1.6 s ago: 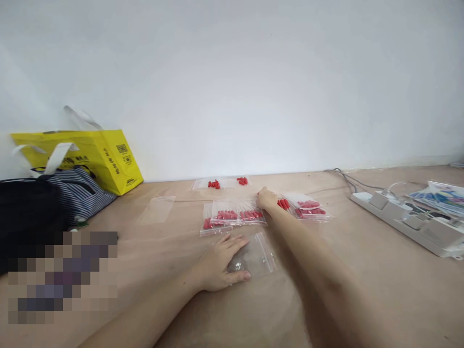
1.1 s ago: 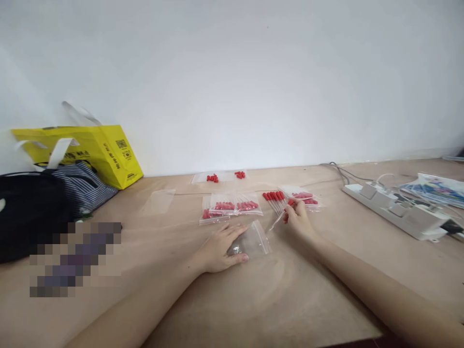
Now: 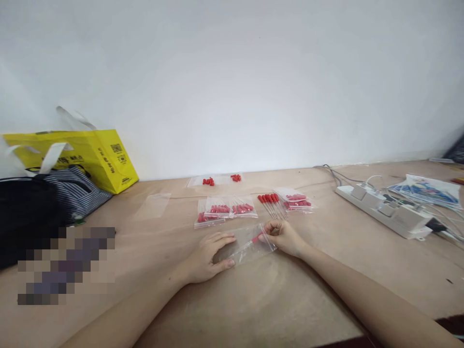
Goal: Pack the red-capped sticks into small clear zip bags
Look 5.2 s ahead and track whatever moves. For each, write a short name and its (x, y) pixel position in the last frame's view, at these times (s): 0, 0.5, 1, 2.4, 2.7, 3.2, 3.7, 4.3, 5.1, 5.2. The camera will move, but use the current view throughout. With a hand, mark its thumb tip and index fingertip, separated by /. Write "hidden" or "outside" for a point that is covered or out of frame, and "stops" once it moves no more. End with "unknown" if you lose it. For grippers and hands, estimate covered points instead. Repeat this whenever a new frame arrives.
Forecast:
red-capped clear dropper: (280, 204) (279, 202) (274, 196) (282, 224) (273, 226) (254, 240) (249, 243) stops
red-capped clear dropper: (277, 205) (277, 205) (277, 205) (277, 205) (277, 205) (277, 205) (277, 205) (279, 201) (281, 195) (282, 206)
right hand: (258, 237)/(265, 238) (274, 198)/(273, 199) (269, 192)/(271, 193) (294, 203)/(295, 208) (284, 209)/(287, 215) (263, 236)/(262, 227) (256, 234)/(256, 236) (273, 212)/(272, 213) (276, 197)/(281, 179) (280, 199)/(288, 184)

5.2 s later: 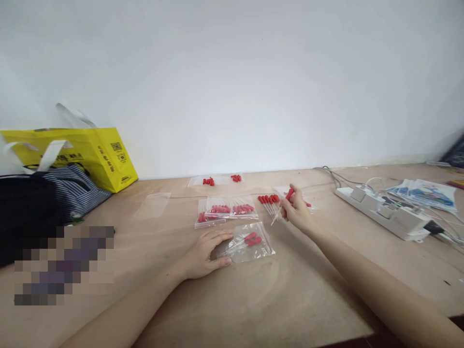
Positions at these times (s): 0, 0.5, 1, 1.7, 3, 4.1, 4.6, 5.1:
red-capped clear dropper: (282, 207) (270, 229) (251, 241) (244, 241) (244, 241) hidden hidden hidden
red-capped clear dropper: (278, 204) (278, 204) (278, 204) (278, 204) (284, 220) (258, 239) (246, 244) (246, 246)
right hand: (280, 200)/(289, 185) (275, 218)/(277, 218) (262, 243)/(267, 240) (266, 226)/(265, 230) (274, 219)/(289, 201) (267, 230)/(264, 221) (261, 241)/(260, 238) (274, 209)/(271, 209)

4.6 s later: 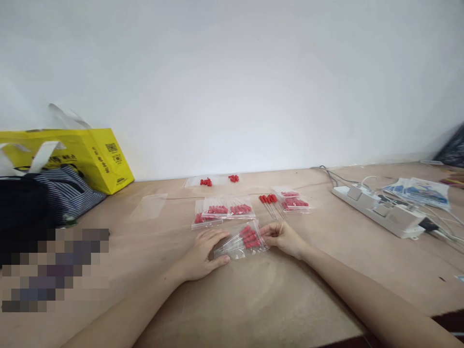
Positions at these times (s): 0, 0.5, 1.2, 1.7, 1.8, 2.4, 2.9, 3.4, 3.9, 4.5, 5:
red-capped clear dropper: (277, 205) (274, 203) (269, 198) (277, 224) (273, 227) (254, 244) (252, 246) (252, 246) (251, 250) (243, 250) (241, 259)
right hand: (258, 242)/(257, 238) (271, 209)/(268, 209) (267, 198)/(267, 197) (271, 221)/(279, 208) (274, 218)/(275, 215) (261, 239)/(268, 238) (266, 241)/(264, 238) (263, 241)/(264, 243) (263, 249)/(263, 249) (256, 246)/(258, 246) (267, 239)/(265, 237)

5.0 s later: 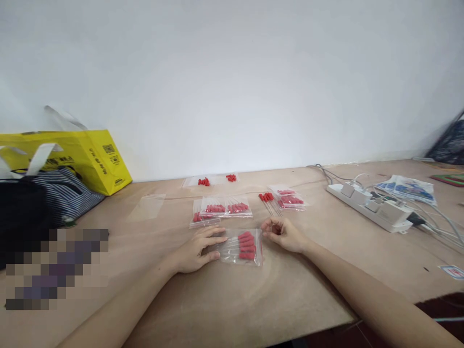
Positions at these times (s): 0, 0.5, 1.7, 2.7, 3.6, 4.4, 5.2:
small clear zip bag: (240, 246) (241, 238) (236, 240) (232, 236) (235, 236) (237, 239) (237, 198)
left hand: (218, 254)/(229, 241) (231, 247)/(236, 239) (226, 255)/(230, 257) (237, 248)/(239, 251) (228, 247)/(231, 248) (223, 249)/(231, 249) (165, 212)/(155, 205)
right hand: (263, 237)/(262, 235) (266, 250)/(261, 251) (258, 243)/(258, 248) (244, 248)/(245, 252) (243, 243)/(242, 248) (234, 251)/(232, 238) (237, 196)/(233, 194)

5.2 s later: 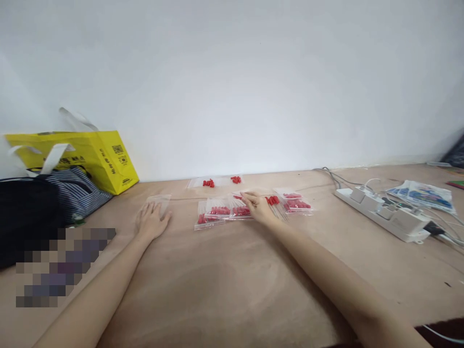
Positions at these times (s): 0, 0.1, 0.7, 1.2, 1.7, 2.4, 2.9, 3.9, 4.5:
small clear zip bag: (243, 200) (232, 205) stops
small clear zip bag: (155, 205) (155, 207) (155, 226) (215, 280) (255, 263) (255, 254) (257, 246) (250, 241) (250, 242)
red-capped clear dropper: (280, 206) (280, 206) (277, 201) (276, 201) (283, 204) (279, 229) (264, 243) (251, 247) (246, 243)
left hand: (170, 212)/(160, 205) (169, 212)/(157, 207) (163, 244)/(155, 230) (185, 320)/(207, 288) (249, 279)/(256, 244) (241, 278)/(247, 244) (249, 265)/(250, 236) (234, 265)/(237, 239) (233, 265)/(238, 242)
right hand: (243, 198)/(238, 195) (235, 205)/(232, 201) (272, 209)/(270, 205) (273, 207)/(272, 207) (274, 213)/(279, 191) (282, 217)/(285, 213) (271, 229)/(274, 227) (261, 239)/(270, 241) (277, 215)/(274, 216)

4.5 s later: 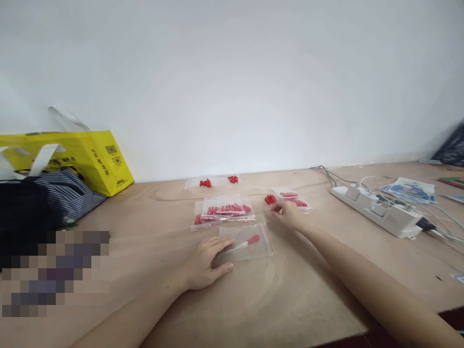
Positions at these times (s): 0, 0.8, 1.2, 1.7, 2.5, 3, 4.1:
red-capped clear dropper: (277, 205) (272, 219) (268, 228) (248, 249) (241, 246) stops
red-capped clear dropper: (273, 204) (273, 204) (273, 204) (273, 204) (273, 199) (271, 198) (249, 247)

